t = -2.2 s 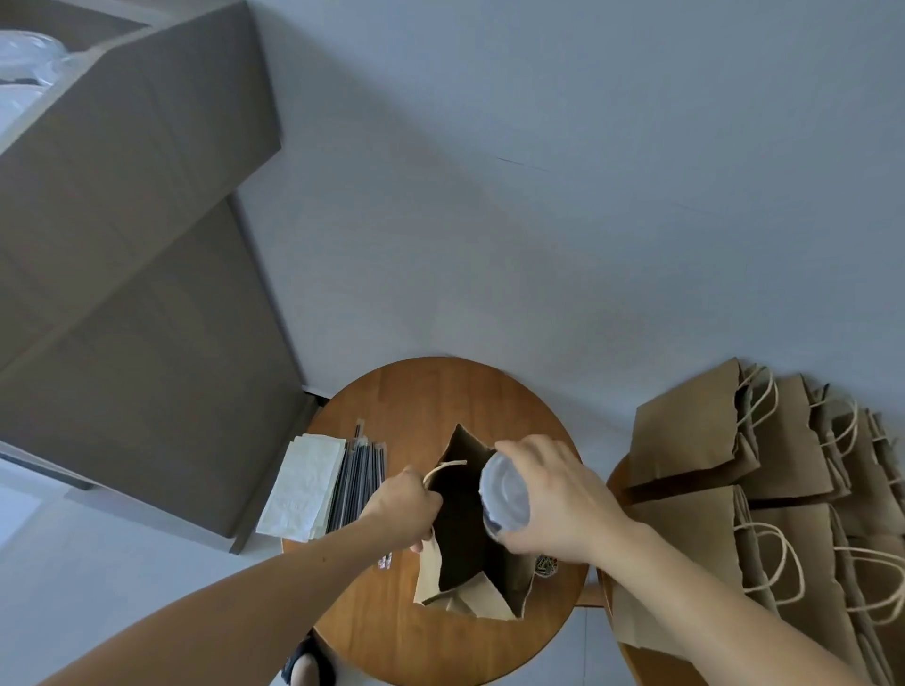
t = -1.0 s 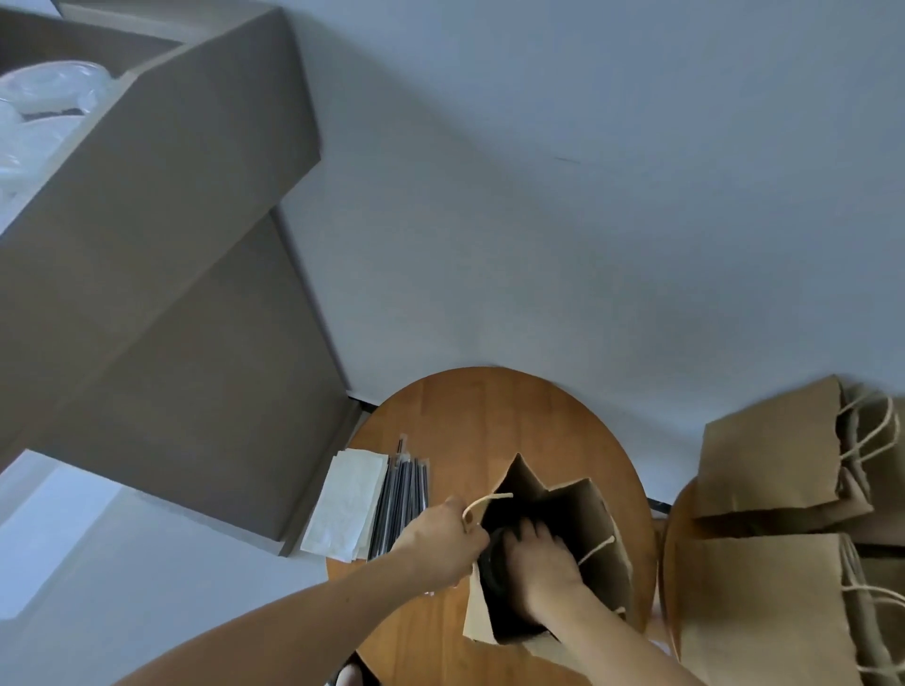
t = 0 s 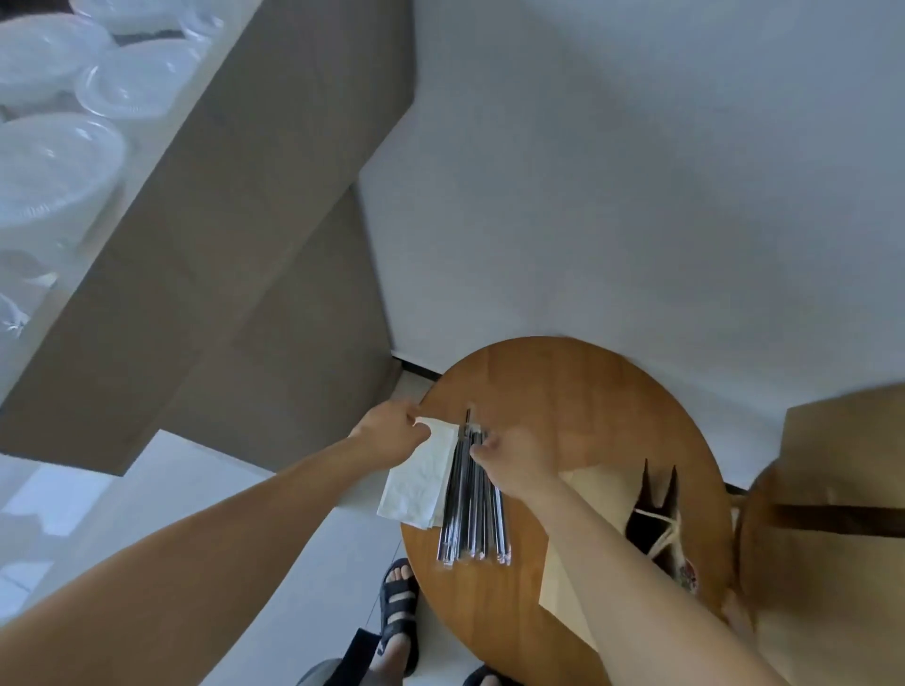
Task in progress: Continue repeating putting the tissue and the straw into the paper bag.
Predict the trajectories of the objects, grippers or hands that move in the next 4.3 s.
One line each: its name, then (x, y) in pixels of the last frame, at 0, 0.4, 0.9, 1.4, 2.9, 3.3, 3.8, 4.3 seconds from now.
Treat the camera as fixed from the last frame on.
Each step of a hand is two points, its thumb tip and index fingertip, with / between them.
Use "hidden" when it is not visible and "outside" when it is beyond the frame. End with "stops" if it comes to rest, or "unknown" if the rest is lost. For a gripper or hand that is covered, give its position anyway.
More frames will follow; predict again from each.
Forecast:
white tissue: (420, 471) (416, 468) (417, 469) (417, 464) (442, 445) (503, 381) (622, 381) (776, 441)
wrapped black straw: hidden hidden hidden hidden (493, 464) (501, 409) (624, 400) (787, 459)
left hand: (423, 427)/(422, 414) (389, 451)/(393, 446) (389, 454)/(390, 443) (391, 454)/(390, 442) (428, 433)/(429, 436) (503, 379)/(511, 371) (630, 366)/(637, 362) (735, 409)/(737, 388)
right hand: (481, 446)/(494, 472) (438, 467)/(447, 479) (437, 461)/(446, 471) (433, 464)/(437, 466) (485, 471)/(489, 481) (495, 417)/(491, 426) (623, 396)/(637, 376) (747, 445)/(757, 440)

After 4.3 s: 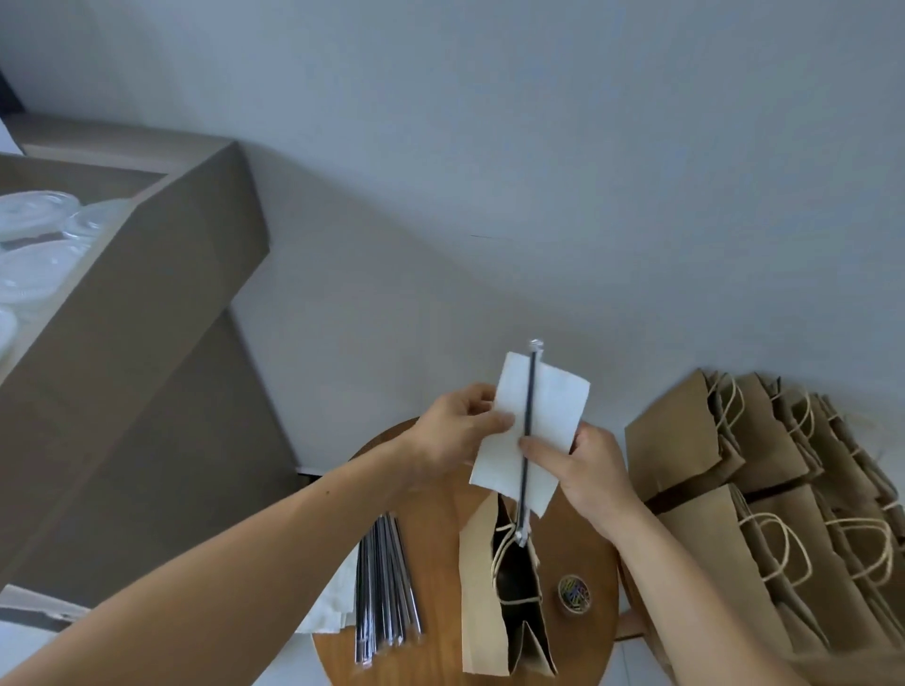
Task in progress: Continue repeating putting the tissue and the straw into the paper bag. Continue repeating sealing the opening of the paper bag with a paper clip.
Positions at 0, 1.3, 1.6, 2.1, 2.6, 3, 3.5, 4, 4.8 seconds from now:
brown paper bag: (502, 591) (506, 607) (518, 601) (520, 586) (508, 596) (505, 586) (504, 582) (501, 558) (511, 530)
white tissue: (530, 431) (497, 474) (506, 570) (491, 595) (504, 589) (504, 589) hidden hidden hidden
wrapped black straw: (529, 438) (502, 492) (503, 559) (494, 585) (505, 593) (505, 593) hidden hidden hidden
left hand: (507, 418)/(511, 405) (467, 566)/(469, 600) (460, 566)/(466, 597) (451, 572)/(456, 600) (472, 568)/(464, 578) (502, 626)/(491, 566) (503, 577)/(499, 593) (489, 514)/(487, 525) (486, 492)/(490, 500)
right hand: (521, 441)/(523, 434) (499, 493)/(504, 487) (506, 572)/(506, 566) (497, 562)/(497, 579) (488, 532)/(496, 521) (546, 531)/(546, 551) (523, 559)/(506, 551) (535, 510)/(538, 507) (584, 577)/(584, 582)

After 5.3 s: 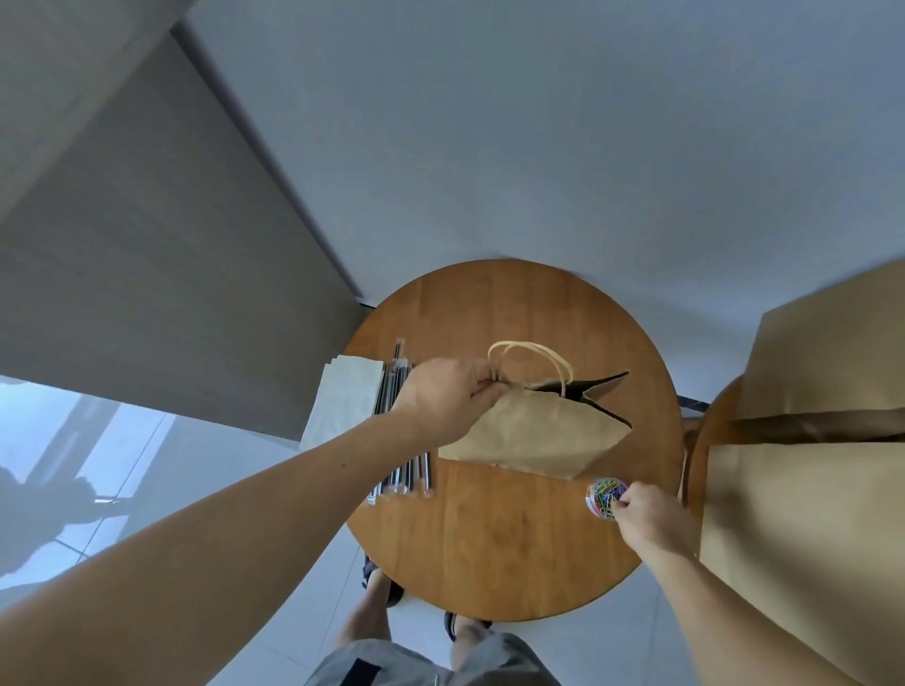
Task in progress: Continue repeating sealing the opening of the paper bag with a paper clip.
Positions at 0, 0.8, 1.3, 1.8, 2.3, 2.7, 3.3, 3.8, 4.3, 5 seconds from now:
brown paper bag: (534, 427) (533, 428) (512, 430) (512, 430) (518, 428) (517, 431) (515, 424) (510, 413) (448, 300) outside
yellow paper clip: hidden hidden (526, 410) (526, 370) (519, 376) (517, 383) (509, 387) (501, 363) (378, 193) hidden
left hand: (501, 379)/(506, 383) (502, 380)/(506, 383) (503, 379)/(506, 374) (507, 373)/(514, 372) (509, 370)/(514, 374) (508, 373)/(501, 385) (457, 409)/(458, 345) (430, 387)/(437, 385) (254, 260)/(271, 278) unknown
right hand: (618, 498)/(627, 502) (617, 484)/(622, 483) (526, 416)/(525, 413) (528, 370)/(522, 359) (527, 373)/(525, 368) (524, 373)/(532, 375) (584, 427)/(618, 345) (590, 382)/(595, 393) (565, 216)/(566, 232) unknown

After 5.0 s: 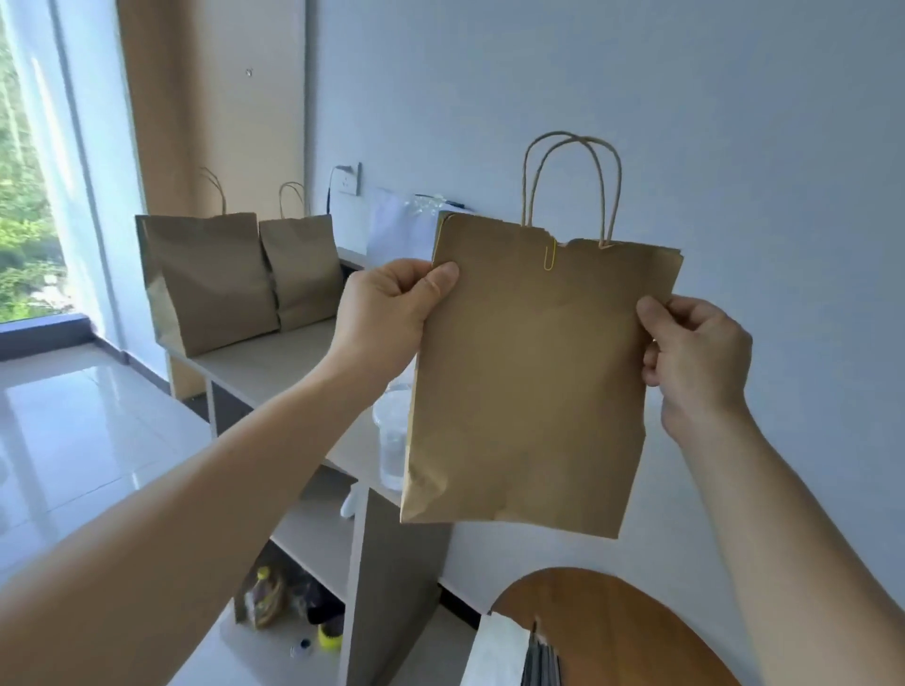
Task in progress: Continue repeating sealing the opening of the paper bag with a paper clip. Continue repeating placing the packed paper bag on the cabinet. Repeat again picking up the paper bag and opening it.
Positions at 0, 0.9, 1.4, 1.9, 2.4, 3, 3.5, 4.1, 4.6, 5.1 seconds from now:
brown paper bag: (534, 375) (350, 266) (331, 293) (341, 302) (349, 307) (336, 292) stops
yellow paper clip: (550, 255) (342, 179) (319, 220) (316, 236) (325, 234) hidden hidden hidden hidden hidden
left hand: (451, 267)/(457, 281) (282, 183)/(287, 190) (278, 228)/(277, 240) (285, 245)/(279, 258) (294, 252)/(286, 255) (382, 270)/(385, 239) (579, 376)/(594, 339) (770, 609)/(774, 571) outside outside
right hand: (643, 297)/(646, 302) (408, 206)/(404, 210) (366, 233)/(360, 236) (353, 233)/(347, 238) (352, 236)/(358, 237) (405, 267)/(423, 262) (607, 394)/(632, 386) (835, 638)/(853, 635) outside outside

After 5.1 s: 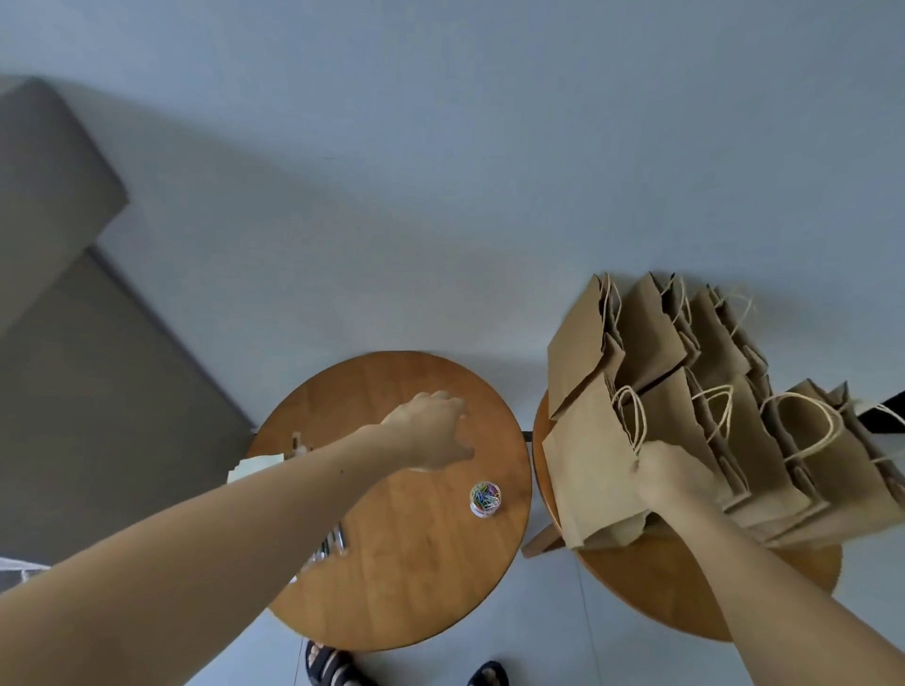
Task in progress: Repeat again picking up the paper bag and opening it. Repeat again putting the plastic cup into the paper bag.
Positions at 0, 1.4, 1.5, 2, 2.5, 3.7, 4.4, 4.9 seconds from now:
brown paper bag: (597, 467) (388, 469) (391, 464) (390, 461) (358, 465) stops
clear lidded plastic cup: outside outside outside outside outside outside outside (226, 230)
left hand: (473, 446)/(467, 408) (364, 452)/(352, 447) (343, 450)/(338, 450) (321, 454)/(320, 462) (309, 453)/(305, 410) outside outside (109, 231)/(109, 182)
right hand: (646, 464)/(645, 480) (393, 466)/(398, 464) (402, 453)/(410, 455) (433, 445)/(439, 444) (409, 445)/(416, 400) outside outside (181, 244)/(209, 155)

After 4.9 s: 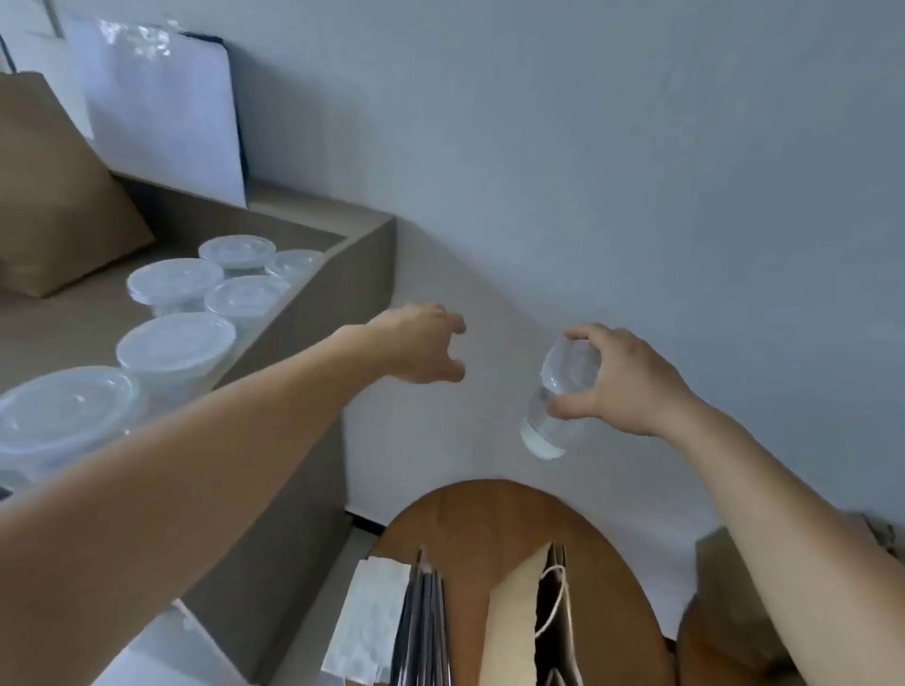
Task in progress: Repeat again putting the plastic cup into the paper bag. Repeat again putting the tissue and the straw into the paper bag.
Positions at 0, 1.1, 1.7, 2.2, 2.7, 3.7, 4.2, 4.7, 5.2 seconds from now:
brown paper bag: (530, 622) (541, 658) (568, 642) (558, 649) (561, 649) (550, 642) stops
clear lidded plastic cup: (561, 396) (593, 555) (549, 652) (522, 660) (549, 646) hidden hidden hidden hidden
white tissue: (368, 620) (368, 620) (368, 620) (368, 620) (368, 620) (376, 617) (379, 616) (390, 606) (385, 612)
wrapped black straw: hidden hidden hidden hidden hidden hidden hidden (444, 610) (449, 633)
left hand: (464, 365)/(463, 321) (507, 613)/(509, 624) (514, 610)/(513, 614) (504, 614)/(497, 607) (534, 627)/(520, 609) (357, 589)/(362, 584) (363, 584)/(359, 578) (387, 587)/(384, 590) (387, 587)/(383, 593)
right hand: (544, 407)/(564, 331) (581, 571)/(598, 502) (550, 684)/(539, 601) (518, 672)/(516, 613) (551, 627)/(563, 626) (397, 618)/(412, 636) (396, 616)/(401, 622) (443, 624)/(442, 629) (448, 652)/(454, 650)

